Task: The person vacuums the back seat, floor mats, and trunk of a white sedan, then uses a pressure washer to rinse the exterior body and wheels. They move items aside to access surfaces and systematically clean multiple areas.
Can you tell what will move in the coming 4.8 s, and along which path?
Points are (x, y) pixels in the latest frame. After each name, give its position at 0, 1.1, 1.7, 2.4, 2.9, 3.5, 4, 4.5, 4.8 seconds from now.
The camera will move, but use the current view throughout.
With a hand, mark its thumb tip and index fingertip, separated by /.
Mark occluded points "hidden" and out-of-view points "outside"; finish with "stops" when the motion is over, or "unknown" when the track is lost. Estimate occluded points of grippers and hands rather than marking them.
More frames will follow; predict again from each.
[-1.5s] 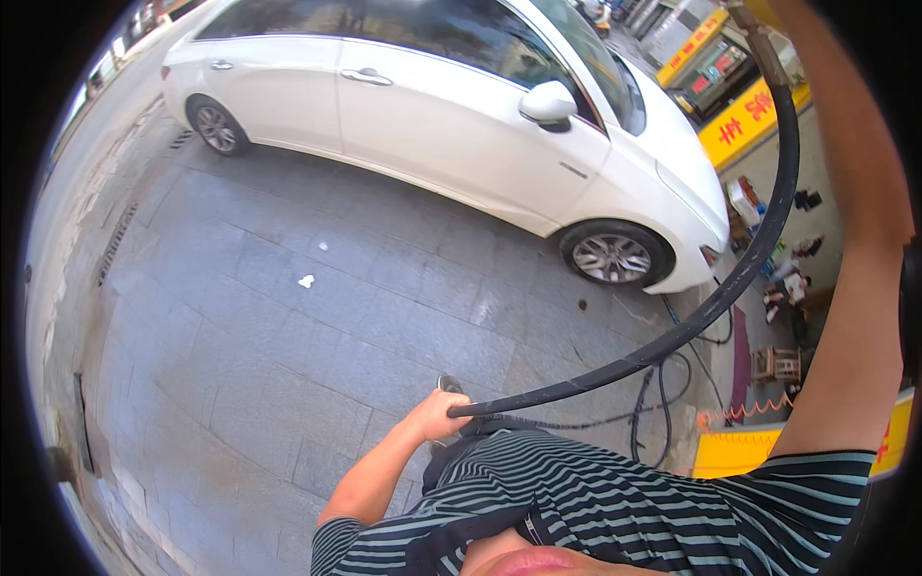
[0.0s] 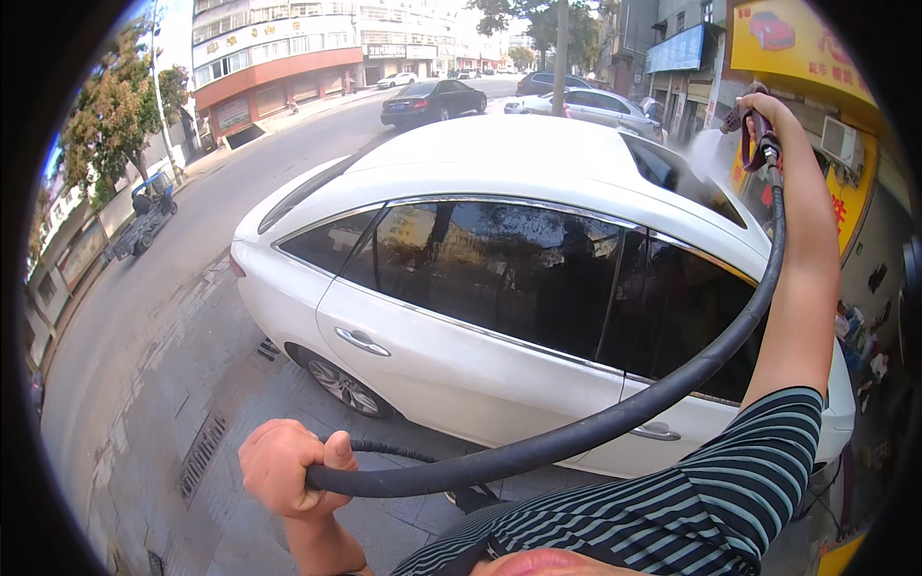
purple pressure washer spray gun: (749, 121) (324, 116) (367, 100) (196, 217) (169, 281) (167, 256) (184, 198) (225, 163) (239, 165)
black pressure washer hose: (619, 420) (259, 301) (271, 235) (160, 295) (152, 361) (131, 309) (149, 262) (192, 219) (206, 210)
left hand: (349, 424)/(321, 459) (171, 314)/(169, 331) (206, 268)/(196, 274) (201, 293)/(197, 298) (180, 357)/(178, 353) (165, 334)/(166, 335) (175, 273)/(173, 274) (208, 220)/(206, 222) (232, 211)/(231, 212)
right hand: (736, 95)/(746, 108) (313, 121)/(322, 125) (357, 99)/(364, 103) (193, 224)/(197, 226) (163, 289)/(169, 290) (163, 262)/(162, 264) (184, 202)/(183, 204) (227, 164)/(228, 167) (238, 169)/(237, 171)

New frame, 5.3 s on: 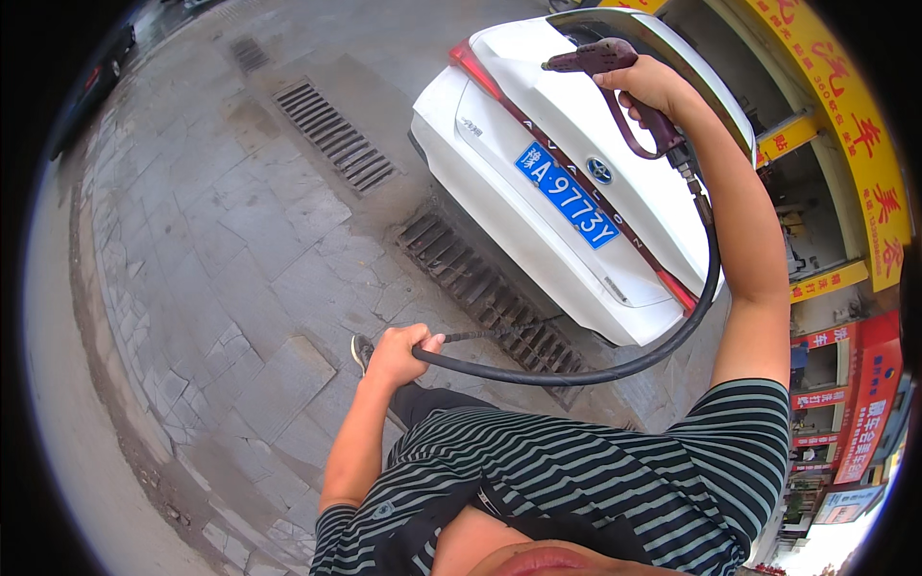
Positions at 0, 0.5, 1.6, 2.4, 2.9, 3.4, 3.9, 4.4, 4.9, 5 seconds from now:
purple pressure washer spray gun: (611, 63) (438, 25) (404, 61) (453, 26) (498, 28) (497, 30) (474, 42) (474, 53) (460, 58) (458, 63)
black pressure washer hose: (612, 374) (472, 192) (342, 78) (376, 34) (435, 30) (479, 27) (448, 42) (446, 52) (440, 53) (439, 55)
left hand: (441, 339)/(422, 350) (378, 216)/(362, 223) (344, 106)/(349, 109) (353, 51)/(352, 57) (355, 27)/(349, 31) (460, 18)/(459, 22) (482, 40)/(477, 45) (474, 50)/(472, 56) (463, 61)/(458, 64) (461, 68)/(456, 69)
right hand: (595, 84)/(610, 93) (434, 37)/(451, 41) (394, 61)/(401, 68) (441, 26)/(447, 32) (490, 27)/(491, 32) (484, 27)/(488, 31) (457, 39)/(464, 42) (472, 52)/(467, 54) (461, 53)/(457, 56) (459, 55)/(455, 59)

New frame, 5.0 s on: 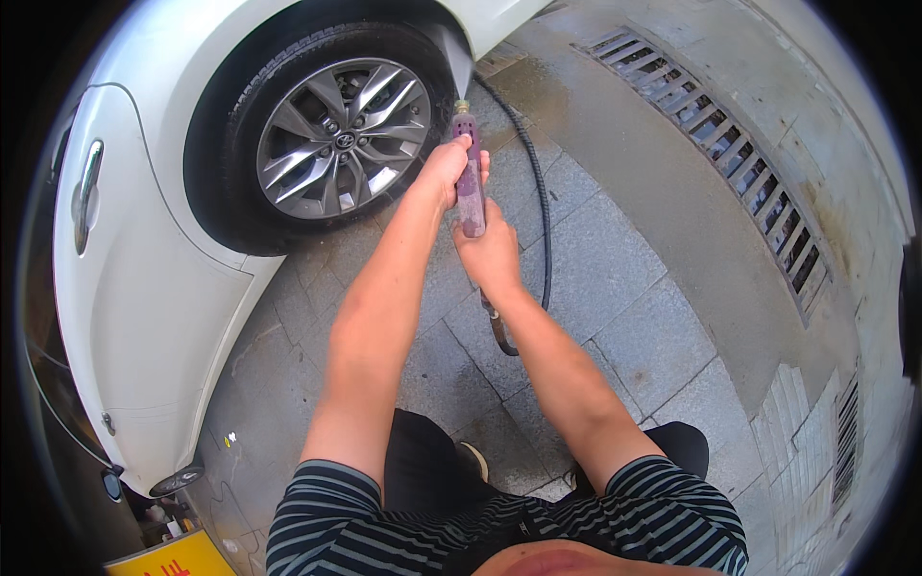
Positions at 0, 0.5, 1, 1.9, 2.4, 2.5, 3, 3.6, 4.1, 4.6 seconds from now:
purple pressure washer spray gun: (468, 176) (318, 273) (349, 290) (533, 159) (507, 289) (527, 268) (487, 302) (480, 245) (587, 135) (589, 43)
black pressure washer hose: (546, 238) (547, 223) (520, 232) (562, 167) (622, 216) (625, 210) (619, 202) (618, 167) (607, 94) outside
left hand: (465, 134)/(483, 152) (265, 241)/(288, 226) (318, 269)/(335, 269) (490, 112)/(520, 123) (476, 256)/(493, 254) (491, 237)/(509, 236) (447, 263)/(467, 259) (384, 192)/(431, 163) (533, 84)/(567, 94) (164, 176)/(140, 192)
right hand: (458, 229)/(476, 212) (378, 314)/(360, 263) (377, 319)/(376, 298) (550, 229)/(557, 181) (552, 320)/(539, 278) (568, 307)/(562, 261) (554, 332)/(529, 292) (565, 325)/(549, 257) (642, 206)/(634, 149) (673, 105)/(638, 66)

